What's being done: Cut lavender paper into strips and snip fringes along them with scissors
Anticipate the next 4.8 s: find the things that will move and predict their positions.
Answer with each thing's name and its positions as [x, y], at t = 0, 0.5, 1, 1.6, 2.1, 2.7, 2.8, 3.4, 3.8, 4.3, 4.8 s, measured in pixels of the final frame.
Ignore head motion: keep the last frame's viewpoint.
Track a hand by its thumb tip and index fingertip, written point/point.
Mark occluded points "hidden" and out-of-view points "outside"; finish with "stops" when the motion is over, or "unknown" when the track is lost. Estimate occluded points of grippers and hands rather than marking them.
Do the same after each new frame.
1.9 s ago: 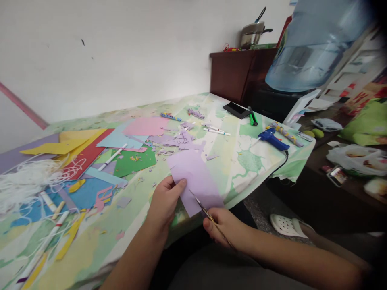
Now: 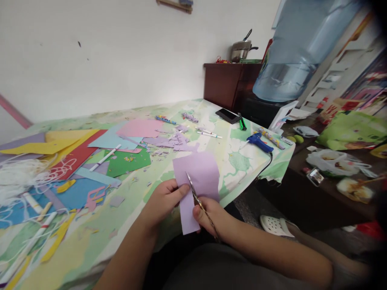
gold-handled scissors: [198, 201] [197, 202] [196, 191] [198, 164] [202, 145] [195, 139] [170, 147] [167, 162] [167, 167] stops
lavender paper sheet: [198, 180] [200, 180] [195, 168] [198, 135] [198, 166] [182, 149] stops
lavender paper strip: hidden hidden hidden [187, 156] [164, 157] [144, 172] [144, 174] [151, 163] [150, 169] stops
left hand: [190, 187]/[191, 193] [190, 190]/[192, 198] [189, 177]/[190, 187] [192, 147]/[191, 159] [173, 146]/[172, 144] [152, 150]/[155, 151] [151, 150]/[156, 152] [156, 160]/[160, 163] [153, 169]/[161, 168] [155, 169]/[159, 172] [155, 171]/[159, 173]
right hand: [193, 211]/[191, 216] [191, 213]/[189, 215] [187, 197]/[187, 206] [187, 167]/[192, 176] [194, 152]/[204, 155] [189, 148]/[198, 145] [168, 161]/[177, 149] [165, 178]/[174, 168] [165, 182]/[173, 169] [165, 184]/[174, 171] [167, 182]/[177, 170]

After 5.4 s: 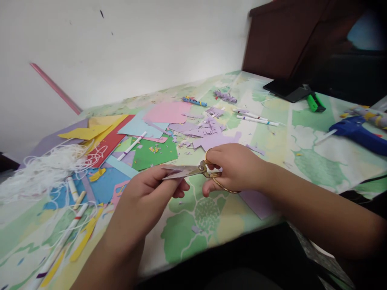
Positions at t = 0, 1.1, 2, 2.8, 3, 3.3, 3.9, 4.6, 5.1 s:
gold-handled scissors: [201, 168] [202, 160] [202, 168] [202, 169] [202, 169] [202, 169] [203, 166] [203, 169] [203, 170]
lavender paper strip: [172, 173] [170, 181] [176, 171] [176, 173] [177, 173] [177, 172] [178, 170] [176, 171] [176, 174]
left hand: [179, 180]/[187, 186] [176, 162]/[180, 163] [179, 173]/[188, 184] [179, 174]/[189, 182] [178, 174]/[189, 179] [179, 173]/[190, 177] [180, 172]/[189, 178] [180, 173]/[190, 180] [178, 176]/[189, 182]
right hand: [202, 194]/[213, 171] [202, 182]/[216, 168] [204, 195]/[216, 177] [203, 197]/[215, 176] [202, 196]/[216, 176] [202, 196]/[215, 176] [205, 192]/[217, 172] [205, 197]/[218, 177] [205, 198]/[218, 178]

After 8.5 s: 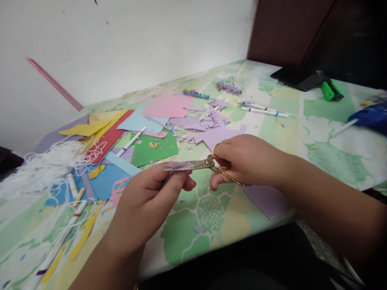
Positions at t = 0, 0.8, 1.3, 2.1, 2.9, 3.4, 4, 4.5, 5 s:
lavender paper strip: [179, 168] [180, 166] [183, 171] [180, 174] [176, 196] [174, 199] [178, 193] stops
left hand: [185, 175]/[193, 183] [185, 171]/[193, 180] [185, 174]/[194, 185] [185, 174]/[193, 189] [184, 171]/[193, 186] [191, 166]/[196, 182] [192, 165]/[195, 176] [188, 165]/[193, 178] [189, 167]/[193, 180]
right hand: [209, 186]/[225, 169] [211, 189]/[224, 169] [213, 195]/[225, 174] [213, 195]/[225, 176] [213, 191]/[225, 173] [213, 188]/[226, 169] [211, 180]/[222, 163] [208, 183]/[218, 168] [207, 185]/[218, 172]

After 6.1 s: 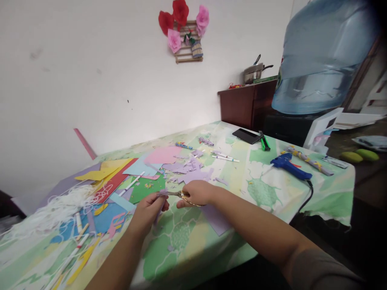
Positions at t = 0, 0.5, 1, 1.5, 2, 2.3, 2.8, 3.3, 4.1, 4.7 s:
lavender paper strip: [161, 205] [161, 204] [160, 207] [160, 207] [160, 206] [159, 207] [160, 208] [161, 207] [159, 212] [160, 214]

